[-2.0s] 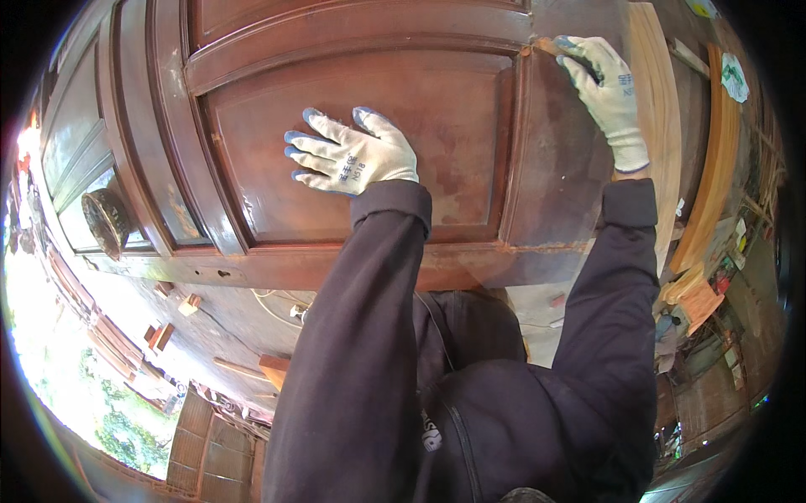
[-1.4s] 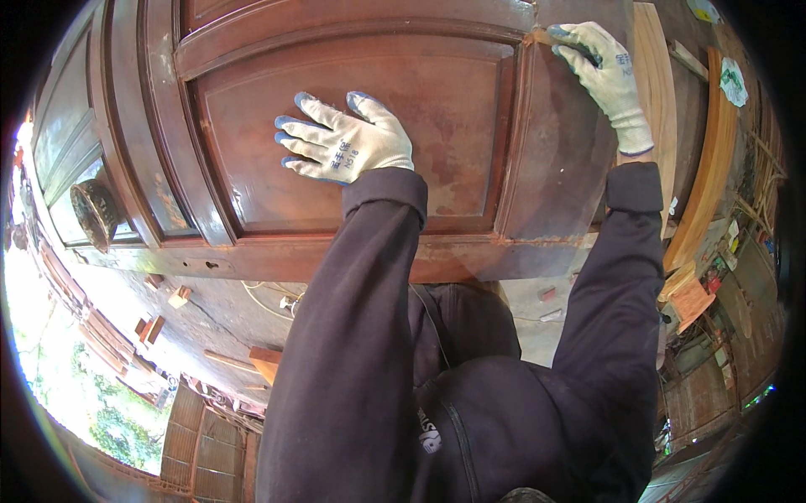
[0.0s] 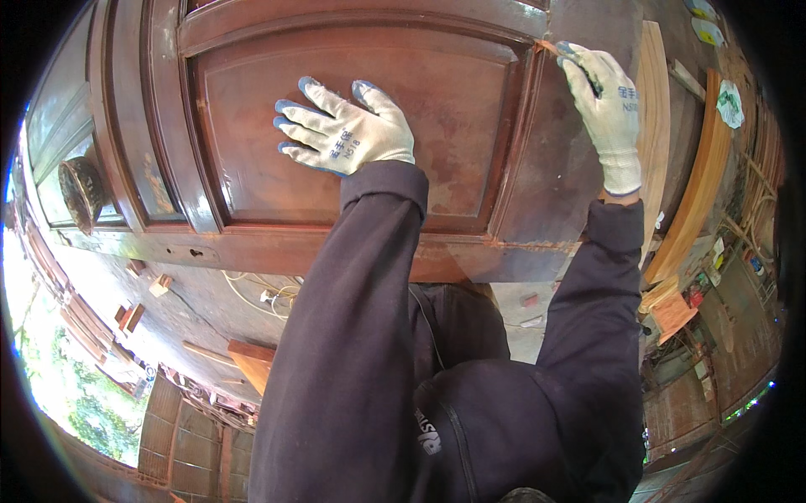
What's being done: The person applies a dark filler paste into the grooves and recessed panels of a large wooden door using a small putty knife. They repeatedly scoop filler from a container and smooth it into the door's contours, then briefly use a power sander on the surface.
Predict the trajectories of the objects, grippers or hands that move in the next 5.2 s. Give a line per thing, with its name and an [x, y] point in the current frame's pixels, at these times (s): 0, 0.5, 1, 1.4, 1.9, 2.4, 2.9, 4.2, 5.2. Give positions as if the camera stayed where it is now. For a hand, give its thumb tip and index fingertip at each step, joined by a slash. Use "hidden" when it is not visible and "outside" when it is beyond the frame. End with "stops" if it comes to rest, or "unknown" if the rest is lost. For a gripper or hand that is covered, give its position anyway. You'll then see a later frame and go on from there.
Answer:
small putty knife: [550, 48] [544, 61] [557, 53] [550, 47] [561, 51] [552, 61] [545, 61] [252, 127] [89, 192]
right hand: [563, 63]/[565, 51] [557, 79]/[558, 62] [573, 71]/[573, 58] [562, 65]/[562, 49] [580, 69]/[578, 58] [560, 79]/[569, 60] [547, 70]/[553, 58] [279, 134]/[264, 128] [87, 188]/[86, 187]

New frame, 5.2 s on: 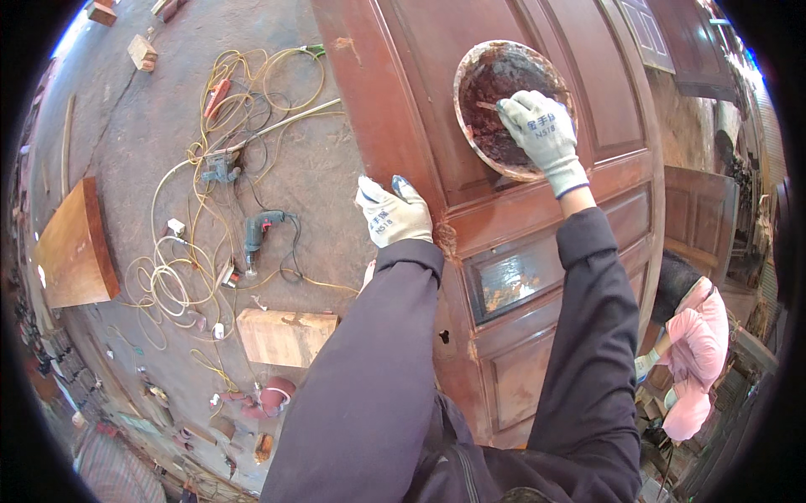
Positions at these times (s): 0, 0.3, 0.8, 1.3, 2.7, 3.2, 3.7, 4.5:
small putty knife: [490, 106] [484, 103] [481, 97] [585, 207] [555, 402] stops
left hand: [395, 180]/[358, 178] [392, 181]/[355, 179] [391, 182]/[356, 182] [378, 166]/[350, 169] [549, 350]/[556, 347] stops
right hand: [503, 112]/[506, 111] [498, 110]/[498, 108] [497, 110]/[493, 101] [583, 227]/[596, 229] [550, 407]/[551, 409] stops

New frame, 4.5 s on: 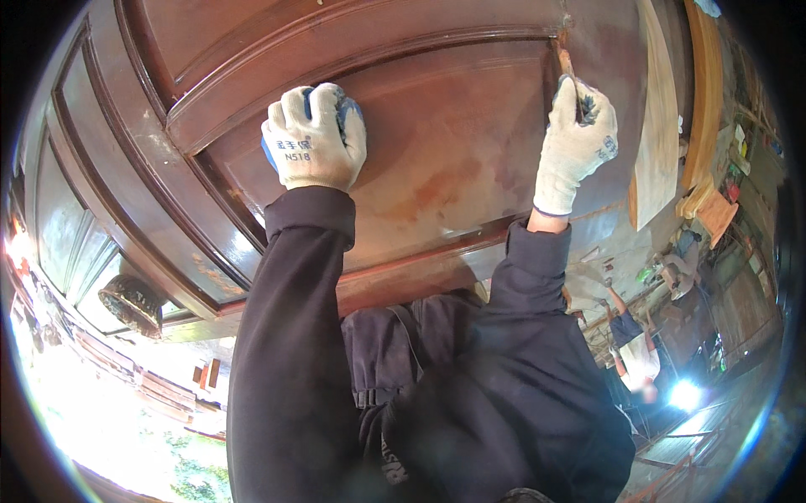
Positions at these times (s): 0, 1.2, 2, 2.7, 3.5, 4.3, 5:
small putty knife: [565, 63] [570, 68] [573, 49] [567, 49] [568, 54] [562, 51] [599, 60]
right hand: [566, 80]/[572, 88] [572, 81]/[577, 88] [581, 64]/[587, 70] [575, 65]/[583, 72] [573, 74]/[585, 79] [562, 65]/[572, 74] [593, 75]/[597, 81]

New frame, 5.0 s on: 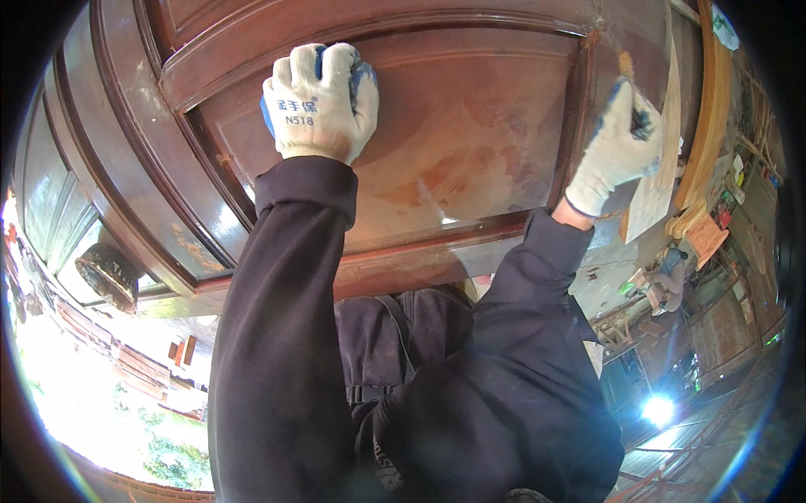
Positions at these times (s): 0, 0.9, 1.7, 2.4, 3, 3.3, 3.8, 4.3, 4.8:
small putty knife: [626, 67] [586, 54] [599, 48] [589, 51] [632, 132] [575, 119] [406, 109] [380, 106] [367, 97]
left hand: [360, 78]/[352, 56] [355, 81]/[347, 58] [346, 79]/[345, 59] [343, 78]/[341, 59] [361, 76]/[352, 60] [385, 65]/[366, 53] [273, 240]/[265, 230] [215, 284]/[222, 271] [238, 263]/[233, 267]
right hand: [618, 81]/[620, 87] [583, 74]/[586, 91] [612, 71]/[612, 58] [604, 74]/[602, 63] [627, 147]/[624, 129] [566, 137]/[565, 115] [417, 129]/[417, 101] [398, 128]/[401, 103] [395, 117]/[396, 91]

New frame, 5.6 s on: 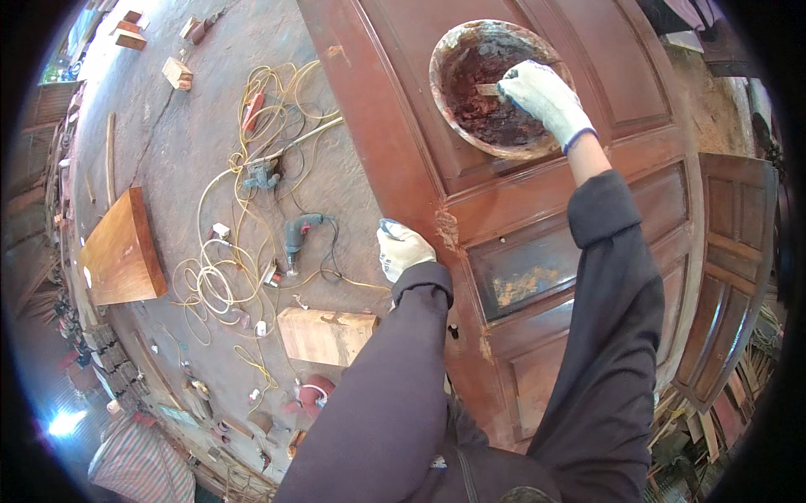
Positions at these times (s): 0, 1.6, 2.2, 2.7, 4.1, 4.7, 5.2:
small putty knife: [489, 89] [564, 381] [597, 414] [601, 404] [605, 406] stops
left hand: [384, 219]/[387, 225] [393, 239]/[375, 221] [569, 341]/[576, 323] unknown
right hand: [504, 80]/[511, 90] [556, 396]/[560, 385] [590, 420]/[598, 418] [591, 413]/[600, 408] [595, 414]/[604, 410] [600, 415]/[606, 410] [604, 415]/[610, 410]

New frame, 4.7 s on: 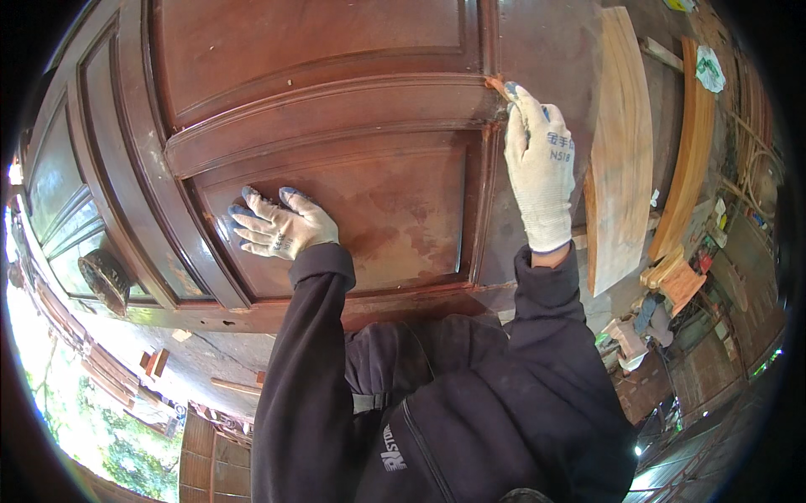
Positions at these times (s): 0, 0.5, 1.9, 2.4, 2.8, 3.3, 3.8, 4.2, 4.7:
small putty knife: [500, 88] [497, 86] [503, 86] [506, 90] [505, 81] [495, 91] [502, 92] [496, 85] [511, 75]
right hand: [516, 114]/[516, 90] [519, 107]/[518, 84] [514, 118]/[516, 89] [523, 117]/[520, 88] [520, 106]/[516, 80] [510, 119]/[510, 89] [520, 118]/[517, 91] [528, 98]/[517, 81] [536, 99]/[525, 75]

